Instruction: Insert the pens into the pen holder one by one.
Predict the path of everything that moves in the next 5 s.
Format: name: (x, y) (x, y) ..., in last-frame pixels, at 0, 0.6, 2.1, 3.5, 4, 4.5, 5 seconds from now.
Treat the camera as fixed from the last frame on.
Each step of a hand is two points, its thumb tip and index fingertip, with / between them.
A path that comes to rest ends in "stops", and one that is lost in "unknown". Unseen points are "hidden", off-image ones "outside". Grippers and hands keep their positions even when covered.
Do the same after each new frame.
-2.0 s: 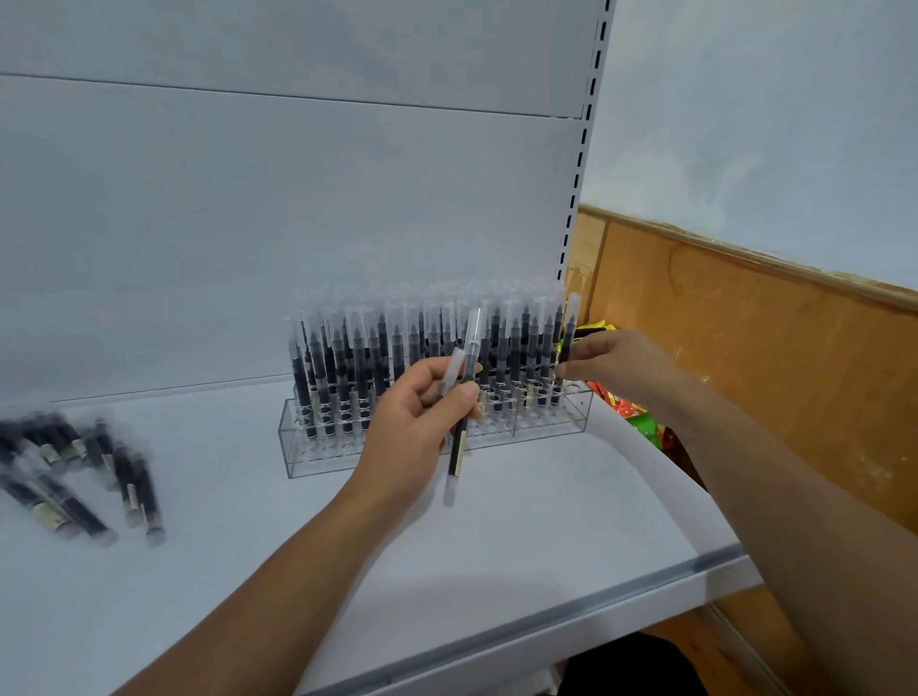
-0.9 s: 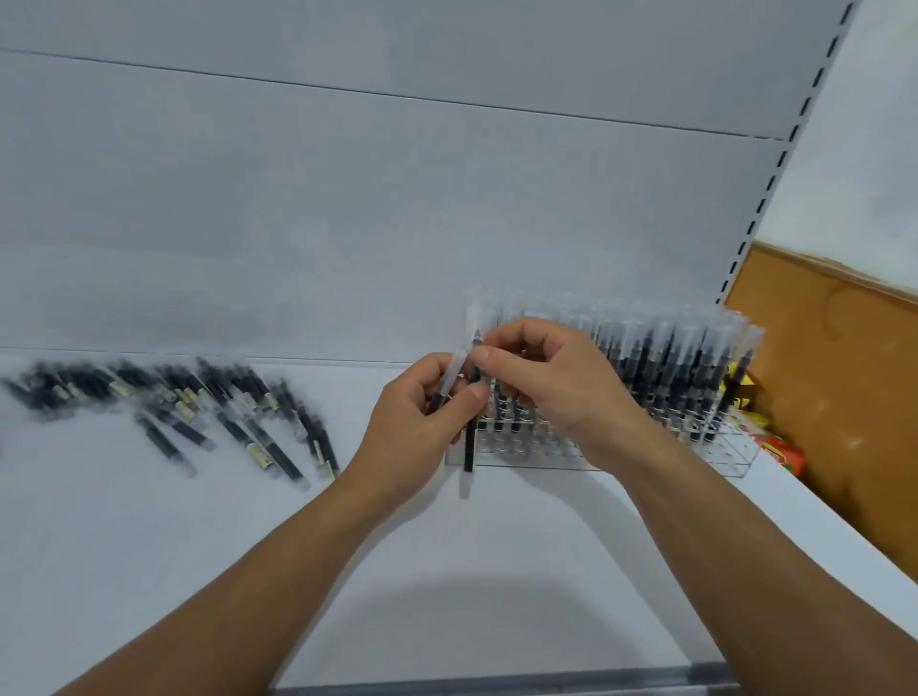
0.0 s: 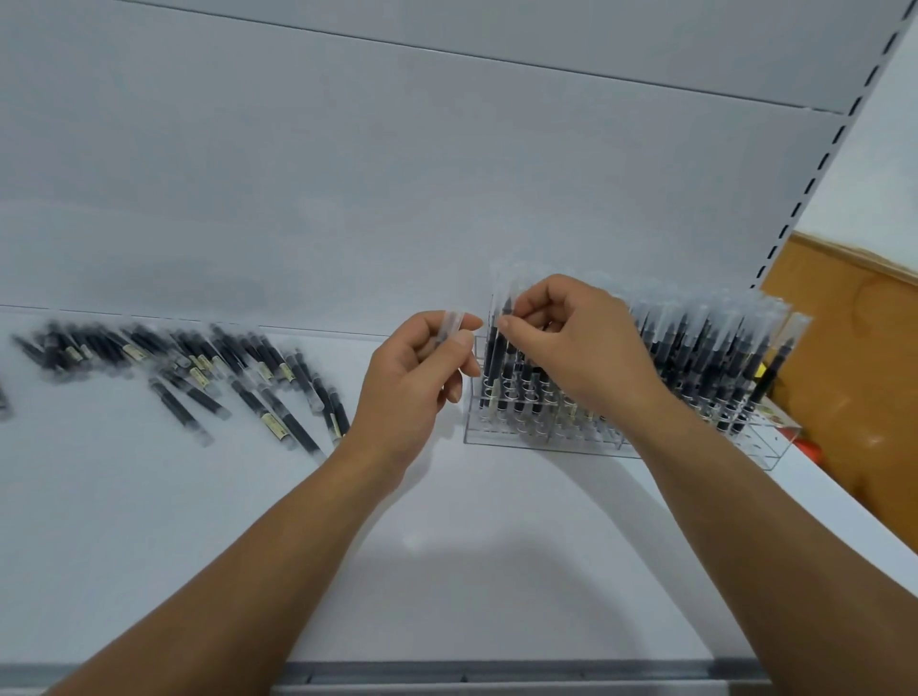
black pen with clear cap: (443, 334) (459, 342) (524, 341) hidden hidden hidden hidden
black pen with clear cap: (339, 416) (339, 416) (339, 416) (353, 444) (356, 431) (345, 421) (418, 367)
black pen with clear cap: hidden hidden hidden hidden (199, 392) (167, 386) (335, 318)
black pen with clear cap: hidden hidden hidden hidden (224, 424) (142, 444) (326, 384)
left hand: (463, 332)/(481, 324) (476, 341)/(494, 337) (489, 381)/(482, 359) (241, 428)/(236, 402) (218, 397)/(167, 378) (168, 419)/(138, 398) (344, 365)/(350, 339)
right hand: (497, 314)/(511, 315) (512, 305)/(515, 328) (534, 280)/(538, 282) (324, 420)/(358, 428) (324, 397)/(346, 417) (315, 384)/(332, 403) (402, 354)/(414, 358)

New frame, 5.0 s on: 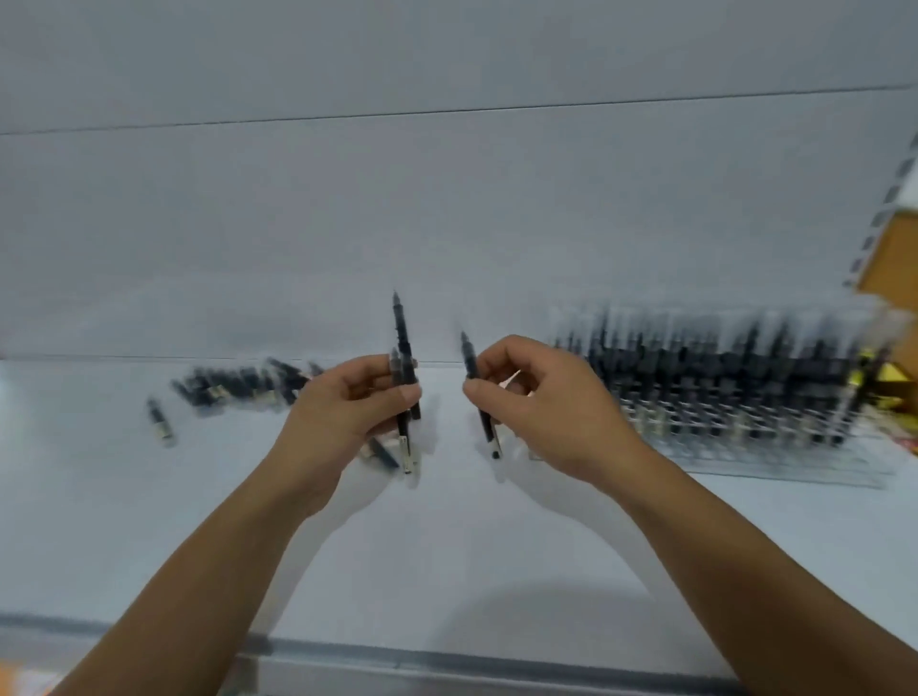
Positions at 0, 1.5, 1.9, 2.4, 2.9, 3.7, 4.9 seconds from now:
black pen with clear cap: (479, 390) (593, 381) (593, 378) hidden hidden hidden hidden
black pen with clear cap: (406, 352) (558, 385) (562, 389) (572, 405) (636, 336) (615, 377) hidden
black pen with clear cap: (402, 409) (537, 416) (541, 417) (552, 414) (551, 413) (553, 412) (577, 394)
left hand: (416, 392)/(420, 369) (564, 429)/(563, 402) (564, 433)/(563, 405) (570, 434)/(573, 406) (569, 431)/(571, 409) (571, 433)/(573, 410) (581, 420)/(573, 401)
right hand: (463, 380)/(473, 383) (583, 368)/(601, 364) (583, 379)/(595, 371) (572, 376)/(578, 378) (630, 316)/(638, 323) (603, 359)/(624, 363) (585, 365)/(589, 365)

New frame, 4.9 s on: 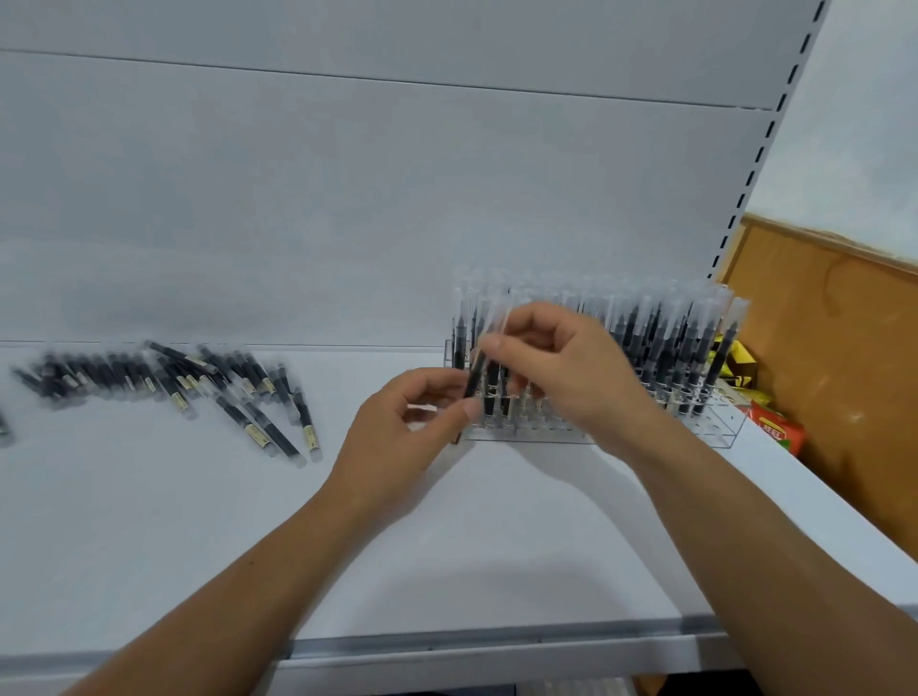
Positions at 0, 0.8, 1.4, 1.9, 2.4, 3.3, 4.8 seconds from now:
black pen with clear cap: (476, 372) (546, 321) (536, 366) hidden hidden hidden hidden
black pen with clear cap: (273, 432) (273, 432) (273, 432) (276, 436) (279, 440) (282, 392) (586, 302)
black pen with clear cap: (244, 423) (244, 423) (244, 423) (245, 430) (246, 435) (224, 443) (549, 382)
black pen with clear cap: hidden hidden hidden hidden hidden (227, 448) (530, 343)
left hand: (480, 397)/(473, 379) (473, 428)/(464, 378) (469, 425)/(463, 379) (328, 405)/(327, 383) (267, 391)/(210, 394) (231, 423)/(210, 410) (542, 371)/(552, 338)
right hand: (483, 343)/(487, 343) (555, 276)/(561, 279) (525, 344)/(544, 347) (391, 406)/(411, 421) (269, 387)/(302, 390) (309, 397)/(298, 407) (575, 299)/(576, 300)

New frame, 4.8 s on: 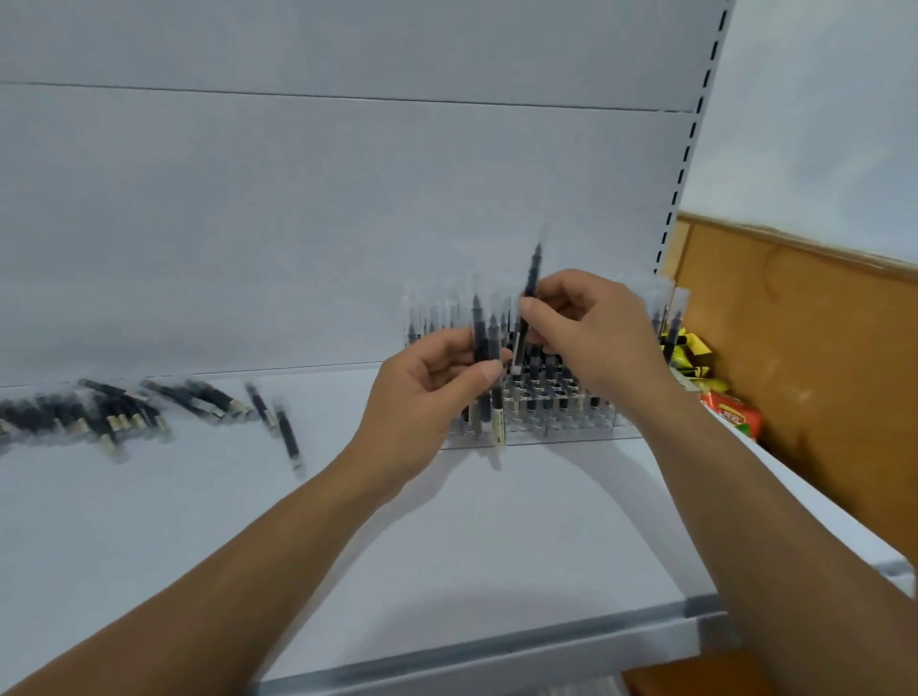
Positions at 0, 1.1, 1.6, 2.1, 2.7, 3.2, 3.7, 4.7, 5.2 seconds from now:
black pen with clear cap: (528, 299) (504, 365) hidden hidden hidden hidden hidden hidden hidden
black pen with clear cap: (496, 380) (487, 404) (489, 404) (543, 324) (520, 370) hidden hidden hidden hidden
black pen with clear cap: (479, 344) (474, 379) (475, 381) (479, 383) (483, 386) (490, 389) (590, 295) (540, 364) hidden
left hand: (493, 371)/(500, 338) (491, 395)/(494, 366) (492, 395)/(496, 364) (494, 398)/(496, 372) (499, 401)/(503, 377) (507, 403)/(514, 376) (528, 452)/(518, 389) (526, 453)/(516, 391) (503, 445)/(511, 394)
right hand: (521, 298)/(522, 299) (500, 362)/(505, 359) (487, 364)/(490, 357) (555, 279)/(561, 278) (516, 342)/(526, 342) (490, 362)/(499, 363) (600, 263)/(606, 268) (531, 337)/(549, 345) (532, 357)/(546, 368)

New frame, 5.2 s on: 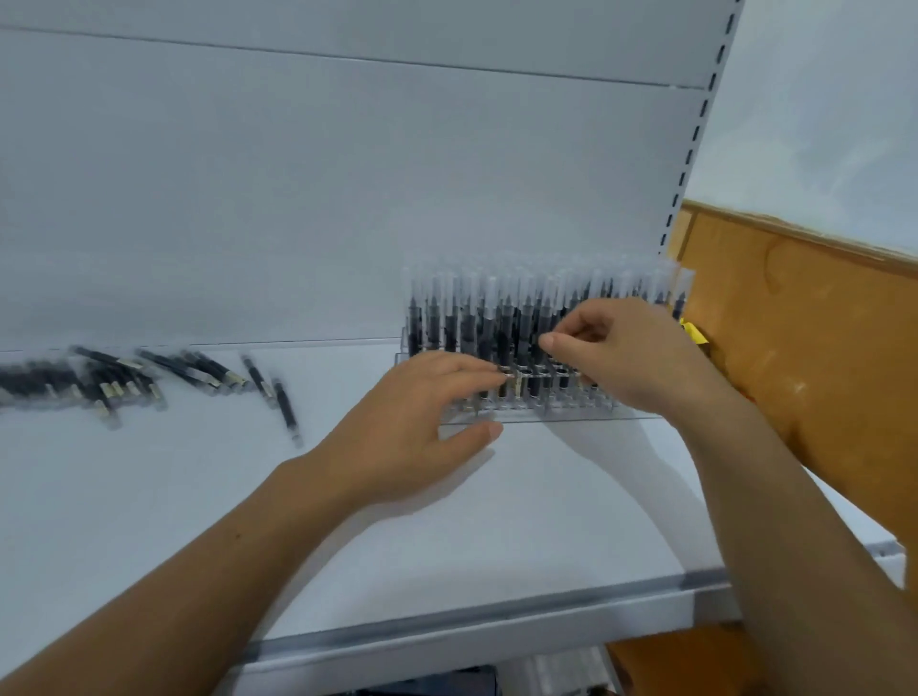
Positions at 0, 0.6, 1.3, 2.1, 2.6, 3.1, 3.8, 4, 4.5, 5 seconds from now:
black pen with clear cap: (287, 409) (273, 394) (290, 390) (286, 390) (286, 393) (257, 341) (582, 301) (603, 291) (560, 339) hidden
black pen with clear cap: hidden hidden hidden (183, 390) (169, 396) (189, 345) (527, 345) (528, 357) (539, 372) (540, 374)
black pen with clear cap: hidden hidden hidden (171, 392) (152, 396) (174, 336) (517, 329) (516, 342) (526, 361) (529, 365)
left hand: (503, 418)/(512, 369) (184, 397)/(188, 368) (231, 413)/(243, 398) (204, 389)/(154, 398) (169, 401)/(158, 402) (192, 353)/(199, 345) (536, 351)/(526, 324) (540, 369)/(539, 345) (543, 391)/(544, 369) (546, 396)/(549, 370)
right hand: (535, 332)/(548, 344) (249, 396)/(278, 394) (283, 376)/(287, 387) (277, 373)/(274, 366) (274, 376)/(273, 370) (249, 335)/(248, 336) (579, 295)/(579, 295) (600, 287)/(604, 283) (553, 336)/(565, 338) (553, 358)/(551, 354)

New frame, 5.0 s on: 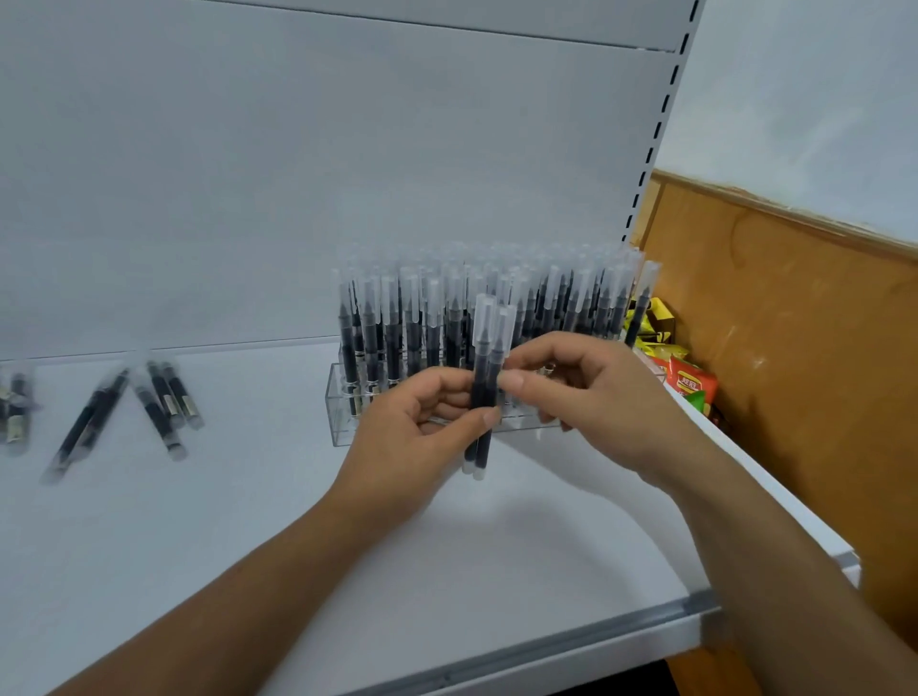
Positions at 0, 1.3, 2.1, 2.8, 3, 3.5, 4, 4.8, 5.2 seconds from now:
black pen with clear cap: (491, 392) (533, 343) hidden hidden hidden hidden hidden hidden hidden
black pen with clear cap: (478, 382) (485, 385) (581, 300) (551, 347) (552, 346) hidden hidden hidden hidden
black pen with clear cap: (181, 392) (181, 392) (181, 392) (181, 392) (181, 392) (181, 392) (177, 389) (185, 390) (170, 367)
pair of black pens: (90, 422) (90, 422) (90, 422) (90, 422) (90, 422) (90, 422) (90, 397) (82, 429) (49, 411)
left hand: (497, 416)/(499, 388) (499, 415)/(503, 398) (507, 450)/(510, 393) (499, 461)/(502, 435) (498, 463)/(509, 428) (229, 437)/(241, 410) (98, 402)/(88, 390) (115, 418)/(65, 423) (71, 404)/(54, 425)
right hand: (504, 376)/(501, 371) (541, 334)/(539, 334) (587, 272)/(591, 274) (544, 332)/(565, 338) (546, 336)/(562, 340) (326, 406)/(338, 420) (192, 382)/(203, 396) (187, 413)/(212, 413) (190, 396)/(198, 416)

